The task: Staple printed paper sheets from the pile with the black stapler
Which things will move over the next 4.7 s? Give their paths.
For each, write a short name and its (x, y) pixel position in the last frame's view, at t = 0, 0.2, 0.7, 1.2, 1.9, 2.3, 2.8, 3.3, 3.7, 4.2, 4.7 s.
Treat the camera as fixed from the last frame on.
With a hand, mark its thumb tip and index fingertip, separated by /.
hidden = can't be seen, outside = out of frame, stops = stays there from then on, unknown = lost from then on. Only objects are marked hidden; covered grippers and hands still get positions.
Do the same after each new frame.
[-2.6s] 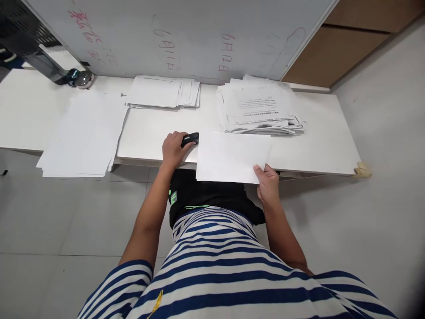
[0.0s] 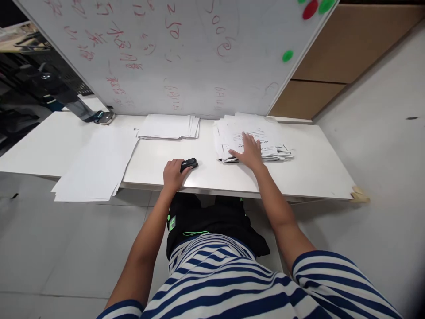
black stapler: (189, 165) (189, 164) (190, 163) (189, 163) (188, 164) (180, 175) stops
set of white printed sheets: (254, 135) (254, 135) (256, 132) (256, 131) (241, 134) (216, 166) (216, 170) (224, 167) (224, 161) (218, 160) (229, 161)
left hand: (191, 167)/(185, 162) (190, 166)/(185, 162) (190, 166)/(185, 162) (190, 166)/(184, 162) (190, 165)/(184, 161) (195, 173)/(190, 161) (193, 166)/(191, 166) (204, 166)/(197, 157) (214, 161)/(211, 154) (214, 166)/(213, 164) (213, 174)/(202, 160)
right hand: (230, 150)/(243, 132) (229, 155)/(240, 135) (241, 144)/(242, 137) (247, 143)/(241, 142) (247, 143)/(243, 146) (235, 165)/(239, 172) (243, 168)/(236, 166) (251, 159)/(241, 160) (238, 162)/(237, 156) (228, 165)/(233, 154) (246, 179)/(242, 177)

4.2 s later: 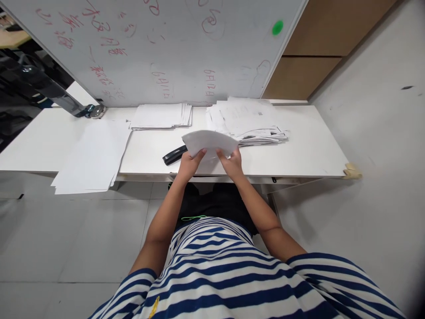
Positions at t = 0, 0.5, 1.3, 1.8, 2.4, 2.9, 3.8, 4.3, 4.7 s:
black stapler: (175, 155) (175, 155) (183, 160) (184, 160) (184, 162) (184, 160) (187, 158) (184, 157) (187, 154)
set of white printed sheets: (211, 146) (221, 147) (213, 171) (208, 169) (210, 166) (210, 167) (233, 165) (221, 162) (155, 104)
left hand: (205, 151)/(204, 150) (205, 160)/(194, 147) (188, 163)/(183, 157) (187, 137)/(186, 137) (201, 144)/(195, 140) (195, 138)/(194, 137) (189, 158)/(185, 152) stops
right hand: (218, 149)/(224, 138) (238, 163)/(234, 161) (230, 171)/(229, 170) (228, 169)/(228, 169) (228, 165)/(231, 169) (227, 165)/(226, 166) (255, 163)/(255, 161) (242, 161)/(241, 157) (180, 103)/(184, 110)

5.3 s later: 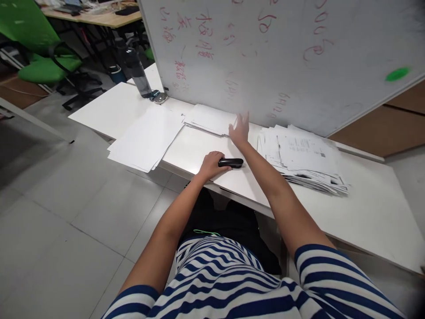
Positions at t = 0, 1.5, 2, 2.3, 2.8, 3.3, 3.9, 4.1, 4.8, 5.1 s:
black stapler: (230, 163) (246, 162) (249, 163) (251, 162) (253, 163) (266, 178) stops
set of white printed sheets: (305, 153) (305, 147) (303, 148) (301, 148) (302, 145) (315, 142) (275, 178) (276, 175) (269, 178) (269, 159)
left hand: (230, 167)/(225, 160) (229, 164)/(225, 156) (229, 164)/(224, 156) (229, 164)/(224, 156) (228, 164)/(224, 156) (232, 164)/(227, 147) (251, 169)/(241, 172) (251, 164)/(241, 166) (253, 159)/(237, 152) (258, 163)/(236, 144)
right hand: (231, 124)/(236, 113) (303, 163)/(311, 157) (305, 165)/(315, 158) (305, 164)/(319, 157) (313, 164)/(325, 159) (326, 163)/(354, 153) (316, 173)/(333, 159) (321, 173)/(344, 159) (318, 179)/(301, 159) (280, 178)/(291, 159)

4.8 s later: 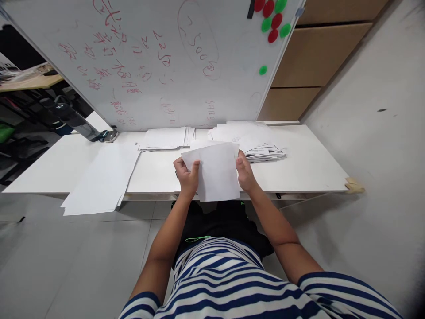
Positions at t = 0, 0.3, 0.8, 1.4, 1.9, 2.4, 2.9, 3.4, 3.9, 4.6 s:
black stapler: (184, 172) (184, 172) (184, 172) (184, 172) (184, 172) (184, 172) (184, 172) (184, 172) (184, 172) (191, 166)
set of white printed sheets: (214, 170) (209, 156) (210, 165) (213, 165) (211, 166) (214, 170) (201, 153) (217, 174) (222, 175) (238, 180)
left hand: (196, 161)/(186, 160) (199, 163)/(180, 154) (207, 170)/(196, 161) (207, 165)/(204, 163) (207, 169)/(204, 163) (207, 172)/(203, 171) (196, 161)/(193, 156) (189, 175)/(184, 163) (201, 180)/(201, 179) (194, 169)/(189, 165)
right hand: (238, 157)/(227, 147) (222, 166)/(228, 149) (224, 166)/(225, 165) (224, 169)/(227, 166) (224, 171)/(230, 164) (222, 174)/(230, 166) (224, 176)/(236, 164) (234, 175)/(234, 174) (236, 178)/(236, 175) (253, 185)/(253, 181)

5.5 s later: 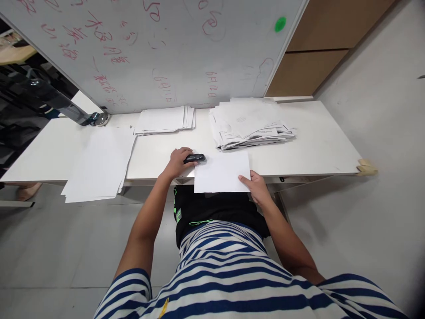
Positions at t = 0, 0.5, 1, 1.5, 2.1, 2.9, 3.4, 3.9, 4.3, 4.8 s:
set of white printed sheets: (222, 172) (220, 173) (221, 172) (224, 173) (232, 160) (164, 122) stops
set of white printed sheets: (251, 118) (251, 118) (251, 118) (251, 118) (251, 118) (251, 118) (251, 118) (247, 119) (244, 118) (242, 121)
left hand: (196, 163)/(194, 156) (205, 139)/(202, 140) (210, 144)/(204, 139) (190, 149)/(192, 153) (191, 154)/(192, 157) (202, 161)/(194, 156) (198, 159)/(192, 155) stops
right hand: (239, 175)/(238, 171) (239, 174)/(238, 172) (238, 171)/(238, 170) (244, 170)/(244, 167) (253, 162)/(256, 160) (170, 118)/(178, 105) (202, 123)/(209, 98) (242, 136)/(251, 122) (249, 132)/(245, 129) (249, 130)/(247, 132)

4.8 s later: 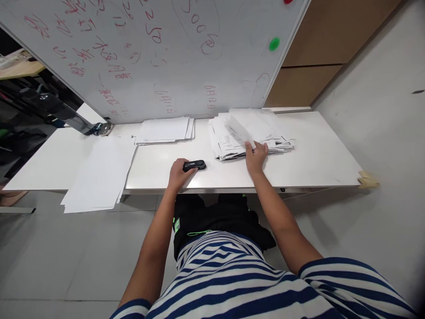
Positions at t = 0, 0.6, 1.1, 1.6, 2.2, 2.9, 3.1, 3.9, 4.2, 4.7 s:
black stapler: (193, 165) (189, 162) (184, 165) (176, 171) (176, 171) (176, 171) (176, 171) (186, 166) (191, 163) (192, 170)
set of white printed sheets: (240, 132) (232, 137) (229, 164) (220, 158) (213, 167) (207, 155) (215, 157) (232, 168) (234, 175) (222, 180)
left hand: (195, 168)/(190, 164) (193, 164)/(183, 155) (200, 168)/(197, 169) (197, 165)/(193, 162) (202, 167)/(202, 162) (204, 165)/(204, 164) (207, 167)/(206, 165) (197, 168)/(193, 161) (193, 164)/(190, 160) (196, 172)/(194, 166)
right hand: (247, 142)/(245, 143) (241, 150)/(239, 152) (254, 155)/(250, 157) (224, 164)/(226, 158) (217, 169)/(217, 166) (219, 179)/(216, 176) (229, 176)/(227, 181) (249, 176)/(247, 175) (250, 181)/(249, 179) (237, 184)/(236, 182)

